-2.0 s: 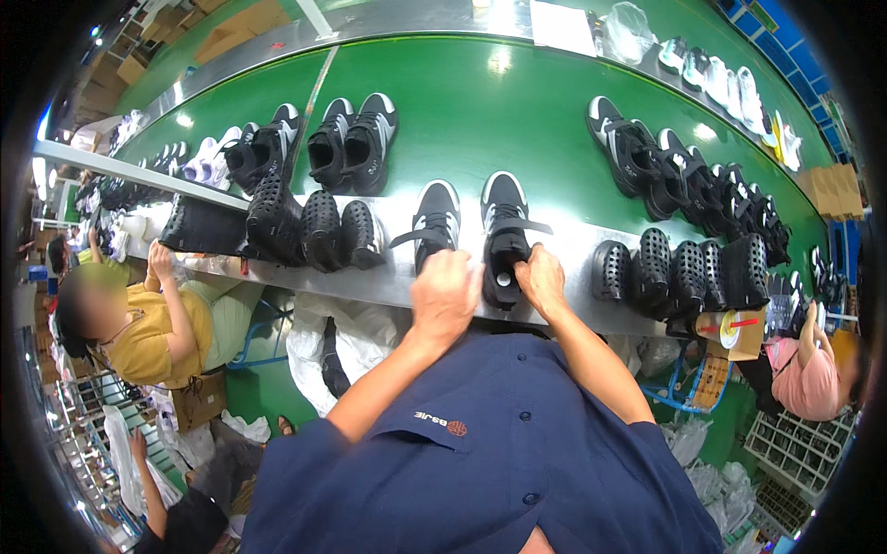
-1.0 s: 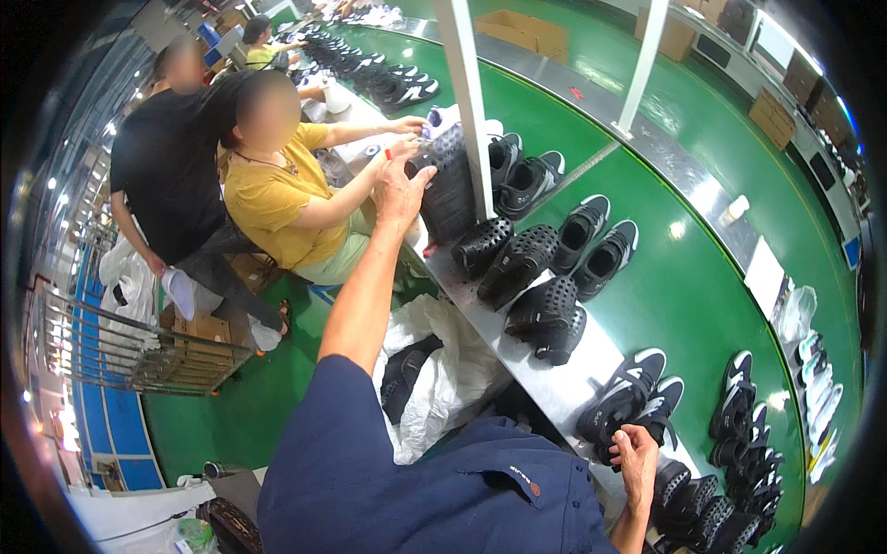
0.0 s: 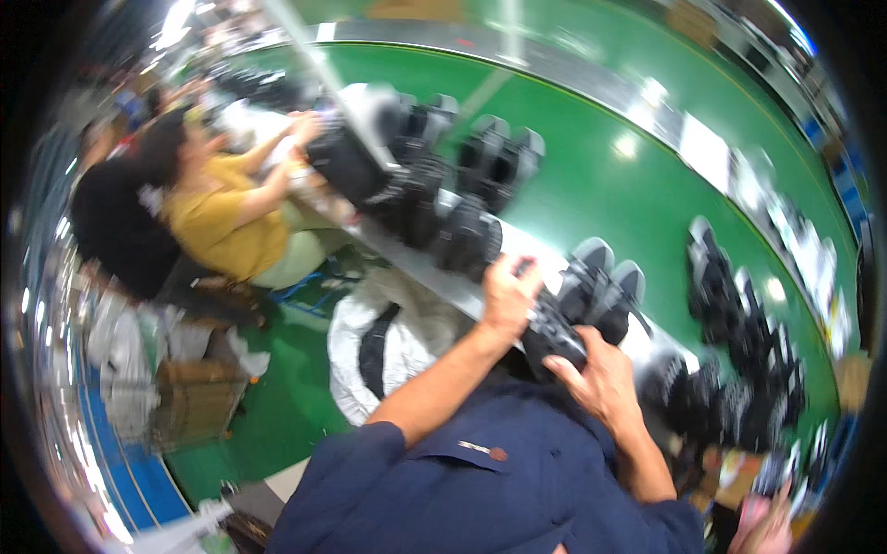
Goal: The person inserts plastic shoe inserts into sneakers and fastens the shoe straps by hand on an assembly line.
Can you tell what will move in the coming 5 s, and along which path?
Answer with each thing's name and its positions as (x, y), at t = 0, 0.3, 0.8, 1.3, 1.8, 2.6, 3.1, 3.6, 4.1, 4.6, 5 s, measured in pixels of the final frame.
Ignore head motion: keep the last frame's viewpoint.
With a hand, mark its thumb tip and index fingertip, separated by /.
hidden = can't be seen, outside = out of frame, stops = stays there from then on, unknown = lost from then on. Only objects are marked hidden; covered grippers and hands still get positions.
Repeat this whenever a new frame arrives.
black and grey strap sneaker: (583, 280) (584, 286) (577, 298) (567, 288) (567, 287) (575, 278) (560, 217) (514, 170) stops
black and grey strap sneaker: (617, 299) (617, 299) (617, 299) (617, 299) (617, 299) (617, 320) (596, 247) (557, 191) stops
black and grey strap sneaker: (707, 270) (707, 270) (707, 270) (707, 270) (707, 270) (707, 270) (707, 270) (694, 257) (590, 286) (592, 293) (592, 293)
black and grey strap sneaker: (723, 302) (723, 302) (723, 302) (723, 302) (723, 302) (723, 302) (723, 302) (725, 284) (646, 304) (629, 325) (640, 349)
black perforated plastic shoe insert: (552, 337) (576, 359) (576, 329) hidden hidden hidden hidden hidden hidden hidden hidden
left hand: (547, 267)/(545, 264) (563, 307)/(564, 289) (580, 311)/(582, 304) (571, 287)/(581, 280) (560, 290)/(567, 270) (552, 358)/(576, 332) (579, 281)/(574, 264) (532, 292)/(533, 283) (574, 310)/(578, 286) (617, 315)/(618, 309) (632, 311)/(621, 311)
right hand: (555, 360)/(580, 336) (587, 382)/(604, 388) (583, 346)/(597, 357) (569, 311)/(575, 307) (573, 310)/(583, 313) (612, 350)/(626, 351) (662, 326)/(687, 310) (686, 293)/(693, 291) (567, 362)/(583, 343) (617, 329)/(623, 331) (630, 332)/(636, 333)

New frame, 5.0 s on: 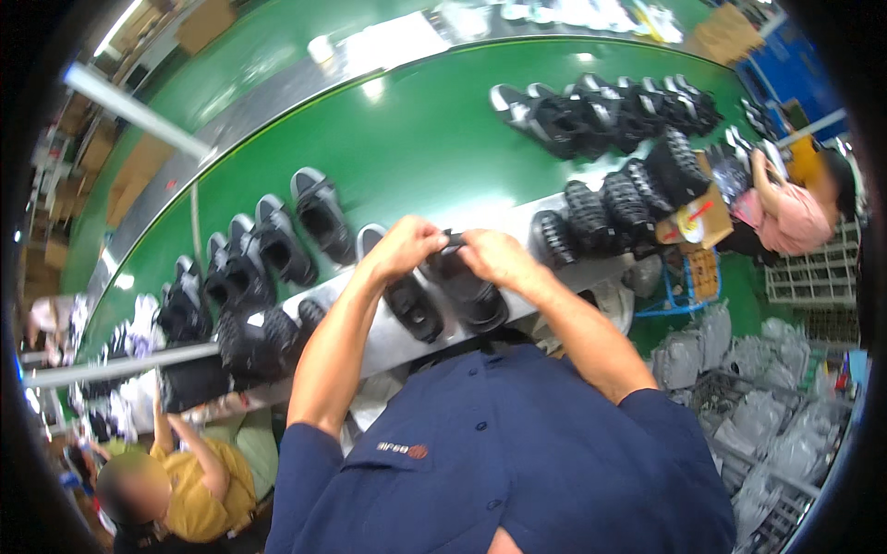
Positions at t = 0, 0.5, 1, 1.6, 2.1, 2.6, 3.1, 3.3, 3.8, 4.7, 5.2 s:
black and grey strap sneaker: (402, 288) (402, 288) (402, 288) (402, 288) (388, 281) (391, 275) (391, 275) (391, 275) (401, 265) (399, 266) (404, 278)
black and grey strap sneaker: (464, 284) (447, 258) (446, 257) (460, 255) (449, 255) (445, 264) stops
black perforated plastic shoe insert: (682, 152) (678, 156) (483, 291) hidden hidden hidden hidden hidden hidden hidden hidden
black perforated plastic shoe insert: hidden hidden hidden hidden hidden (156, 400) (144, 414) (206, 382) (411, 356) (427, 341) (419, 308)
left hand: (445, 240)/(439, 249) (430, 263)/(427, 258) (435, 256)/(430, 251) (464, 284)/(441, 230) (421, 314)/(388, 302) (296, 346)/(289, 341) (162, 422)/(154, 432) (271, 398)/(241, 406) (399, 309)/(399, 299) (417, 290)/(410, 281) (410, 279)/(411, 270)
right hand: (464, 253)/(471, 245) (682, 175)/(708, 176) (499, 300)/(524, 300) (482, 285)/(497, 265) (479, 271)/(486, 261) (509, 306)/(525, 294) (443, 331)/(452, 316) (373, 328)/(369, 319) (429, 354)/(453, 320) (458, 338)/(488, 322) (444, 313)/(465, 295)

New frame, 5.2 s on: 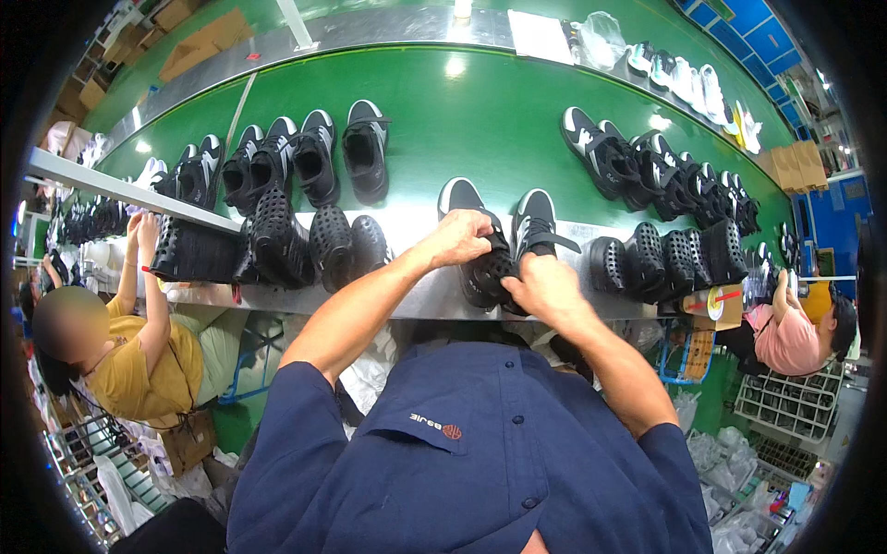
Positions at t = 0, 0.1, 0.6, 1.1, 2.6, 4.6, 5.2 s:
black and grey strap sneaker: (471, 241) (482, 237) (468, 236) (466, 236) (487, 305) (454, 256) (461, 282)
black perforated plastic shoe insert: (495, 270) (499, 250) hidden hidden hidden hidden hidden
left hand: (482, 244)/(485, 236) (487, 241)/(492, 235) (464, 257)/(459, 231) (467, 262)/(469, 253) (433, 309)/(466, 257) (443, 299)/(416, 282) (402, 322)/(394, 266)
right hand: (505, 287)/(528, 280) (484, 277)/(506, 266) (488, 263)/(499, 249) (481, 270)/(491, 279) (494, 298)/(498, 293) (469, 287)/(477, 279) (475, 300)/(465, 281)

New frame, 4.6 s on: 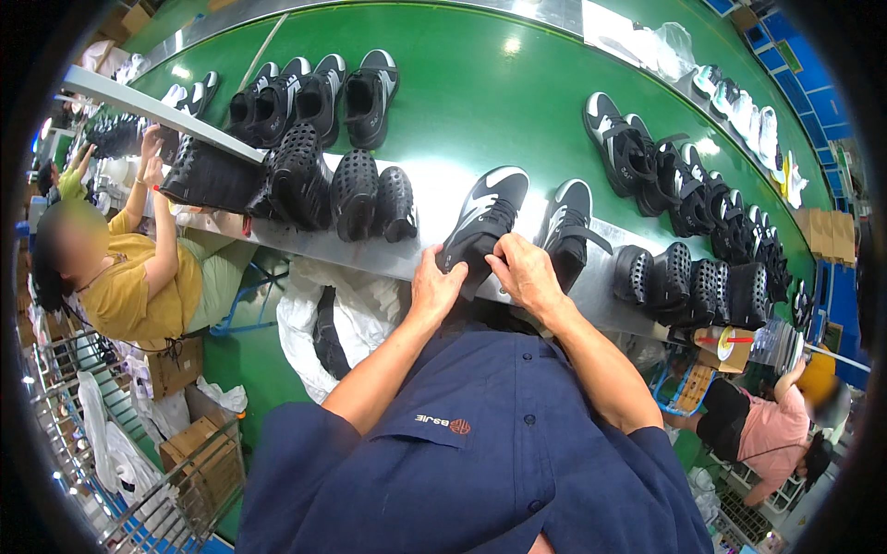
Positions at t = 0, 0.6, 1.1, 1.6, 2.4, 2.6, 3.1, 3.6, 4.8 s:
black and grey strap sneaker: (481, 229) (484, 259) (494, 277) (482, 286) (497, 280) (499, 283) (499, 288) (493, 291) (472, 213)
left hand: (460, 270)/(435, 246) (415, 286)/(419, 226) (411, 294)/(428, 240) (434, 277)/(468, 226) (450, 253)/(503, 214) (451, 254)/(506, 215) (448, 257)/(504, 218) (437, 268)/(485, 222) (482, 278)/(480, 273)
right hand: (491, 263)/(501, 258) (497, 280)/(492, 258) (544, 244)/(541, 234) (491, 300)/(496, 279) (515, 309)/(526, 295) (513, 298)/(523, 283) (501, 281)/(511, 271) (491, 271)/(506, 254) (518, 278)/(527, 277)

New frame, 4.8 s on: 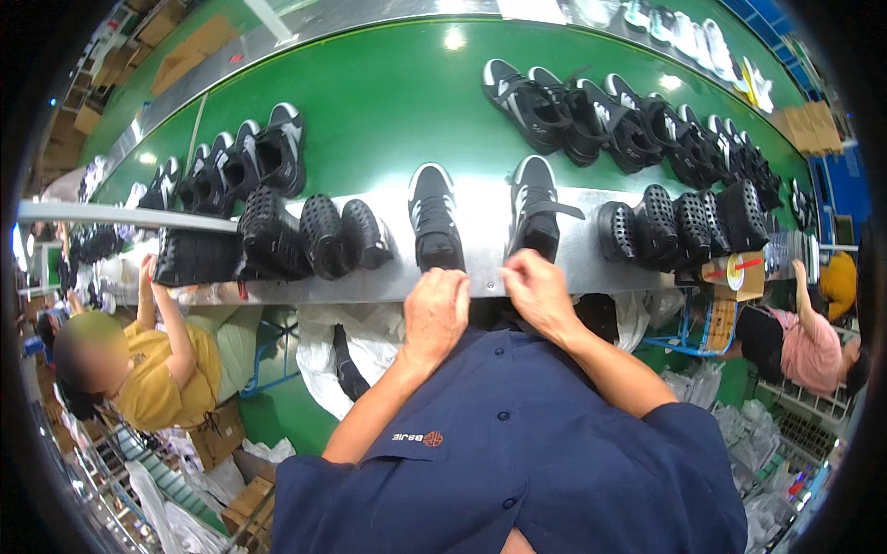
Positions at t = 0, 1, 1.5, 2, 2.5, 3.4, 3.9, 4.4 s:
black and grey strap sneaker: (435, 222) (437, 228) (437, 228) (437, 228) (437, 228) (446, 223) (437, 172) (326, 136)
black and grey strap sneaker: (534, 215) (534, 218) (534, 230) (524, 226) (524, 228) (509, 227) (491, 174) (376, 126)
black and grey strap sneaker: (614, 126) (614, 126) (614, 126) (614, 126) (614, 126) (614, 126) (614, 126) (580, 115)
black and grey strap sneaker: (643, 119) (643, 119) (643, 119) (643, 119) (643, 119) (643, 119) (643, 119) (615, 106)
left hand: (465, 281)/(461, 276) (515, 245)/(493, 254) (500, 241)/(497, 252) (494, 241)/(493, 253) (495, 246)/(494, 256) (460, 307)/(465, 270) (485, 217)/(465, 210) (426, 169)/(421, 145)
right hand: (501, 270)/(512, 267) (510, 259)/(508, 264) (527, 218)/(531, 229) (523, 249)/(524, 255) (516, 253)/(517, 266) (515, 267)/(523, 261) (572, 194)/(584, 179) (604, 163)/(605, 143)

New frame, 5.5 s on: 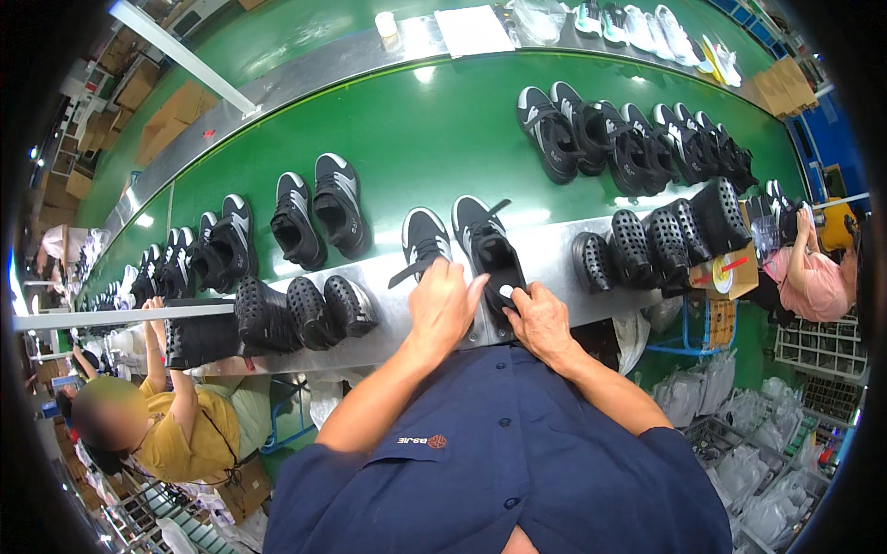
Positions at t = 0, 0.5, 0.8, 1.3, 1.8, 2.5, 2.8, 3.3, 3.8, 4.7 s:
black and grey strap sneaker: (431, 260) (431, 260) (431, 260) (431, 260) (431, 260) (431, 260) (437, 267) (453, 268) (453, 268) (452, 253)
black and grey strap sneaker: (489, 260) (511, 247) (507, 256) (506, 259) (509, 259) (512, 248) (501, 254) stops
black perforated plastic shoe insert: (729, 205) (729, 205) (729, 205) (734, 196) (536, 276) hidden hidden hidden hidden hidden
black perforated plastic shoe insert: hidden hidden hidden hidden hidden hidden hidden (165, 359) (143, 391) (484, 337)
left hand: (482, 285)/(462, 275) (497, 264)/(498, 257) (497, 264)/(492, 251) (492, 257)/(493, 247) (521, 267)/(521, 259) (500, 284)/(485, 248) (450, 308)/(422, 279) (238, 360)/(235, 359) (175, 404)/(163, 413) (451, 290)/(442, 277)
right hand: (509, 312)/(515, 299) (524, 308)/(530, 299) (558, 310)/(575, 285) (725, 225)/(745, 235) (538, 296)/(559, 292) (532, 266)/(540, 258) (515, 270)/(528, 264) (528, 314)/(538, 312) (463, 328)/(469, 319) (505, 352)/(533, 332)

